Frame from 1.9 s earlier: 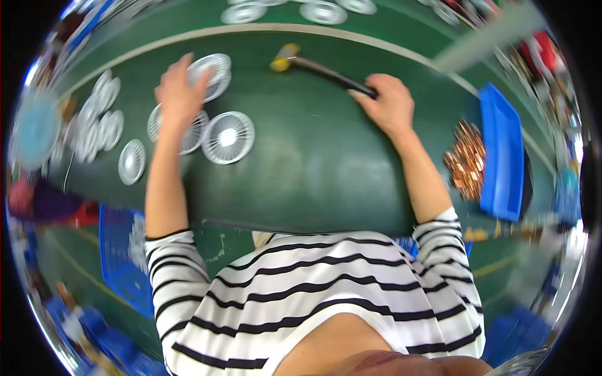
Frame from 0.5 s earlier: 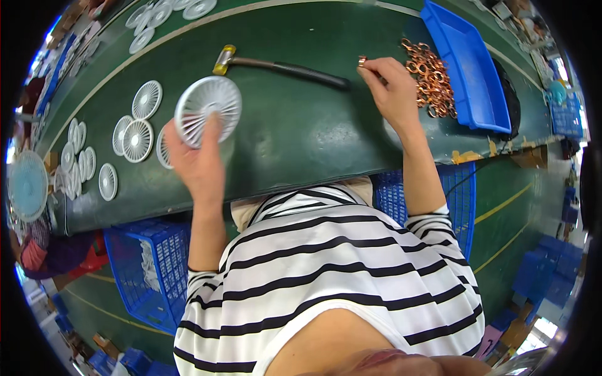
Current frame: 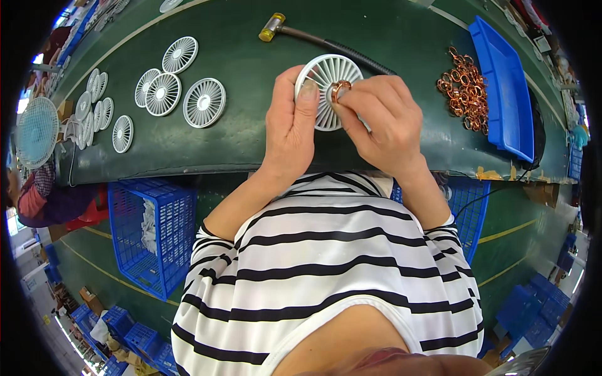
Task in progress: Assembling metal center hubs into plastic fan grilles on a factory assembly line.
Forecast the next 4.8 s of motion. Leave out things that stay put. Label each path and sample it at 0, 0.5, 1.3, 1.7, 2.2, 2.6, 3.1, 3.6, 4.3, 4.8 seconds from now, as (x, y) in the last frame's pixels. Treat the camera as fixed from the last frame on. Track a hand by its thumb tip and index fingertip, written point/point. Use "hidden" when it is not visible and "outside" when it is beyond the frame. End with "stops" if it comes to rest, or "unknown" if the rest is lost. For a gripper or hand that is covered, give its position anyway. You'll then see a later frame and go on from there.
white round fan grille: (329, 91) (330, 85) (353, 95) stops
white round fan grille: (204, 102) (204, 102) (204, 102) (204, 102) (213, 92) (332, 101) (326, 104) (336, 141) (304, 94) (304, 94)
copper hub ring: hidden hidden (441, 83) (427, 90) (417, 82) (344, 101) (332, 101) (337, 136) hidden hidden
copper hub ring: hidden hidden hidden hidden hidden hidden hidden hidden (426, 80) (417, 67)
left hand: (309, 86)/(312, 75) (327, 106)/(311, 86) (349, 109)/(361, 91) (304, 105)/(287, 68) (209, 93)/(209, 90) (305, 88)/(318, 79) (315, 98)/(312, 83) (339, 134)/(340, 114) (281, 82)/(255, 48) (170, 98)/(142, 96)
right hand: (343, 104)/(345, 98) (333, 103)/(341, 95) (448, 91)/(448, 84) (432, 87)/(430, 86) (417, 94)/(420, 88) (338, 115)/(351, 111) (329, 113)/(339, 106) (341, 150)/(333, 126) (430, 70)/(431, 76) (416, 76)/(420, 74)

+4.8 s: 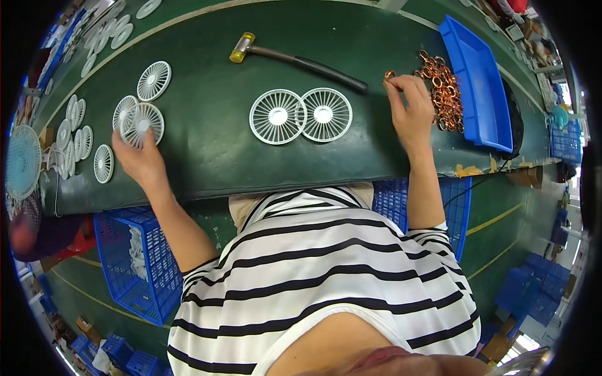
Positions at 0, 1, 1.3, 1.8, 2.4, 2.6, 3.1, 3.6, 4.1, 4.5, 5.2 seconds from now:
white round fan grille: (142, 126) (291, 116) (298, 141) (309, 140) (307, 142) (310, 153) (319, 146) (229, 109) (230, 121) stops
white round fan grille: (103, 164) (103, 164) (103, 164) (103, 164) (103, 164) (103, 164) (103, 164) (103, 164) (103, 164) (107, 154) (119, 168)
copper hub ring: (389, 76) (300, 116) (298, 138) (311, 145) (309, 140) (312, 143) (321, 150) hidden hidden hidden hidden
left hand: (148, 125)/(121, 125) (284, 125)/(277, 104) (298, 137)/(295, 110) (309, 148)/(295, 114) (295, 136)/(297, 117) (303, 143)/(305, 123) (317, 153)/(307, 121) (244, 123)/(238, 101) (192, 117)/(172, 106) (109, 143)/(89, 161) (118, 157)/(112, 170)
right hand: (388, 85)/(392, 83) (303, 126)/(305, 106) (306, 149)/(296, 132) (315, 139)/(310, 106) (306, 153)/(313, 136) (308, 165)/(308, 149) (324, 150)/(317, 111) (491, 280)/(472, 286) (477, 258)/(455, 269) (480, 271)/(454, 282) (426, 114)/(431, 114)

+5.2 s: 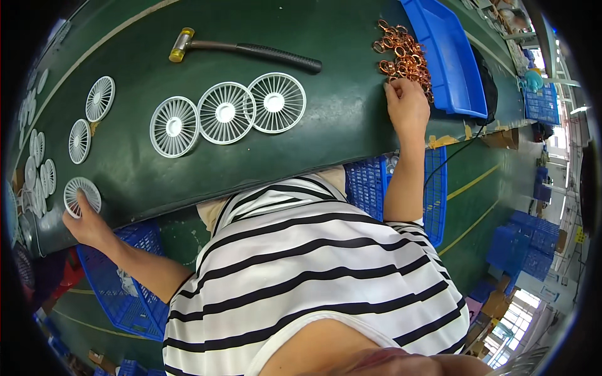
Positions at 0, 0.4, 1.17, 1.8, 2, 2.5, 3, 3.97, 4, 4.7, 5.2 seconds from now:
white round fan grille: (82, 197) (128, 151) (253, 108) (262, 141) (261, 140) (134, 145) stops
white round fan grille: (100, 99) (100, 99) (100, 99) (100, 99) (100, 99) (100, 99) (101, 99) (248, 110) (252, 112) (261, 129) (217, 120)
copper hub ring: (390, 81) (380, 69) (265, 108) (265, 141) (268, 141) hidden hidden hidden hidden hidden hidden
copper hub ring: hidden hidden hidden hidden hidden hidden (372, 95) (284, 121) (277, 122) (262, 124) (227, 121)
left hand: (79, 187)/(77, 201) (124, 162)/(116, 165) (258, 125)/(241, 111) (260, 136)/(256, 111) (256, 139)/(242, 112) (155, 153)/(140, 134) (100, 97)/(80, 97) (216, 107)/(226, 104) (220, 108)/(230, 104) (252, 127)/(253, 102) (215, 129)/(191, 108)
right hand: (388, 86)/(394, 85) (380, 79)/(386, 71) (271, 123)/(271, 114) (274, 150)/(266, 129) (286, 140)/(283, 116) (386, 84)/(392, 88) (377, 87)/(380, 90) (286, 134)/(291, 129) (282, 133)/(286, 128) (271, 138)/(263, 114) (310, 107)/(315, 82)

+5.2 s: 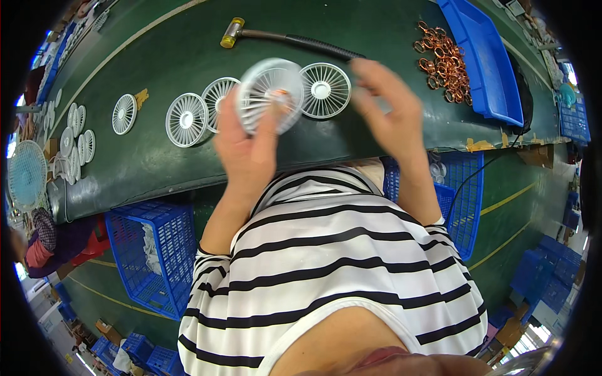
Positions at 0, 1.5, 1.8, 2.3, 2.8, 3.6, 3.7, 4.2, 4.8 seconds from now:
yellow-headed mallet: (293, 40) (293, 40) (293, 40) (293, 40) (293, 40) (293, 40) (293, 40) (300, 37) (424, 99)
white round fan grille: (323, 90) (323, 90) (323, 90) (323, 90) (323, 90) (323, 90) (323, 90) (323, 90) (350, 82)
white round fan grille: (270, 98) (159, 129) stops
white round fan grille: (124, 114) (217, 87) (308, 104) (315, 101) (320, 132) (122, 140) (127, 142) stops
copper hub ring: hidden (375, 89) (319, 107) (323, 101) (318, 129) hidden hidden hidden hidden
left hand: (268, 106)/(246, 85) (203, 92)/(205, 88) (282, 95)/(290, 84) (298, 109)/(297, 81) (315, 130)/(314, 99) (129, 137)/(120, 132) (134, 137)/(128, 131) (327, 118)/(311, 67) (354, 105)/(343, 39)
right hand: (357, 96)/(363, 73) (368, 104)/(379, 99) (312, 120)/(325, 115) (316, 108)/(323, 97) (319, 140)/(314, 122) (415, 65)/(424, 67) (411, 62)/(421, 63) (314, 44)/(320, 32) (433, 134)/(430, 110)

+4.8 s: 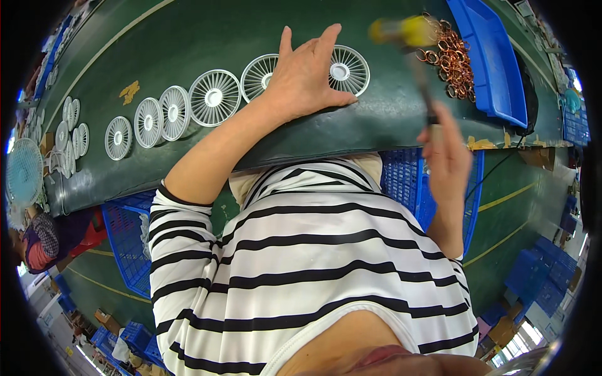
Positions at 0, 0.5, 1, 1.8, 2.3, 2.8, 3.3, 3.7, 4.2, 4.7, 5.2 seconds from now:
yellow-headed mallet: (423, 92) (371, 92) (423, 86) (316, 130) (301, 90) (273, 148) (318, 62) (261, 94) (253, 117) (220, 110) (224, 156)
white round fan grille: (341, 72) (341, 75) (342, 52) stops
white round fan grille: (262, 79) (262, 79) (290, 83) (303, 53) stops
white round fan grille: (214, 98) (214, 98) (214, 98) (232, 97) (276, 90) outside stops
white round fan grille: (174, 113) (174, 113) (174, 113) (174, 113) (174, 113) (172, 116) (226, 105) (226, 106) (220, 68) stops
white round fan grille: (149, 122) (149, 122) (149, 122) (149, 122) (149, 122) (149, 122) (149, 122) (149, 122) (166, 126) (200, 121) (207, 121)
left hand: (349, 96)/(337, 26) (335, 94)/(323, 22) (301, 110)/(286, 39) (232, 122)/(207, 57) (262, 118)/(221, 50) (191, 137)/(160, 77) (248, 129)/(216, 64) (250, 126)/(200, 62) (185, 140)/(142, 98) (224, 138)/(165, 94) (143, 138)/(97, 132)
right hand: (432, 130)/(429, 104) (402, 122)/(395, 98) (426, 128)/(420, 97) (357, 141)/(347, 119) (341, 119)/(328, 91) (319, 147)/(305, 129) (358, 97)/(346, 69) (311, 114)/(296, 91) (307, 125)/(292, 106) (277, 120)/(258, 97) (274, 144)/(257, 129)

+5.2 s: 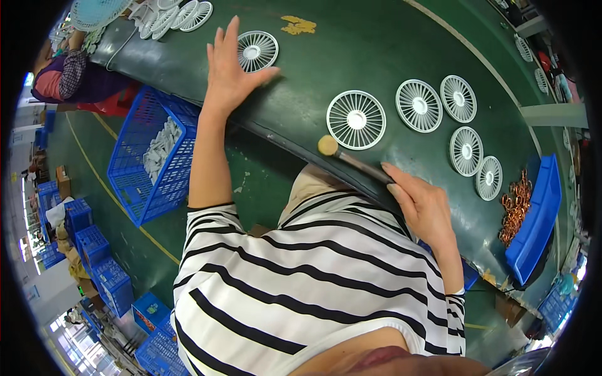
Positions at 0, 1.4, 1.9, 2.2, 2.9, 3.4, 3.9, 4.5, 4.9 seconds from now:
yellow-headed mallet: (365, 168) (436, 154) (482, 65) (450, 92) (460, 95) (465, 100) (460, 98) (442, 85) (435, 103)
white round fan grille: (489, 178) (483, 156) (502, 59) stops
white round fan grille: (467, 150) (449, 141) (482, 35) stops
white round fan grille: (420, 105) (430, 94) (458, 12) stops
white round fan grille: (357, 119) (407, 54) outside outside stops
white round fan grille: (254, 52) (395, 105) (441, 4) outside stops
pile of white fan grilles: (171, 17) (171, 17) (171, 17) (171, 17) (207, 13) (274, 23) (280, 29) stops
left hand: (278, 71)/(242, 21) (390, 135)/(417, 109) (434, 2)/outside outside outside outside outside outside (312, 32)/(314, 2)
right hand: (395, 187)/(391, 165) (451, 169)/(465, 169) (483, 70)/(493, 80) (454, 97)/(468, 100) (458, 97)/(471, 103) (462, 100)/(475, 107) (458, 98)/(471, 104) (445, 90)/(459, 94) (507, 176)/(512, 186)

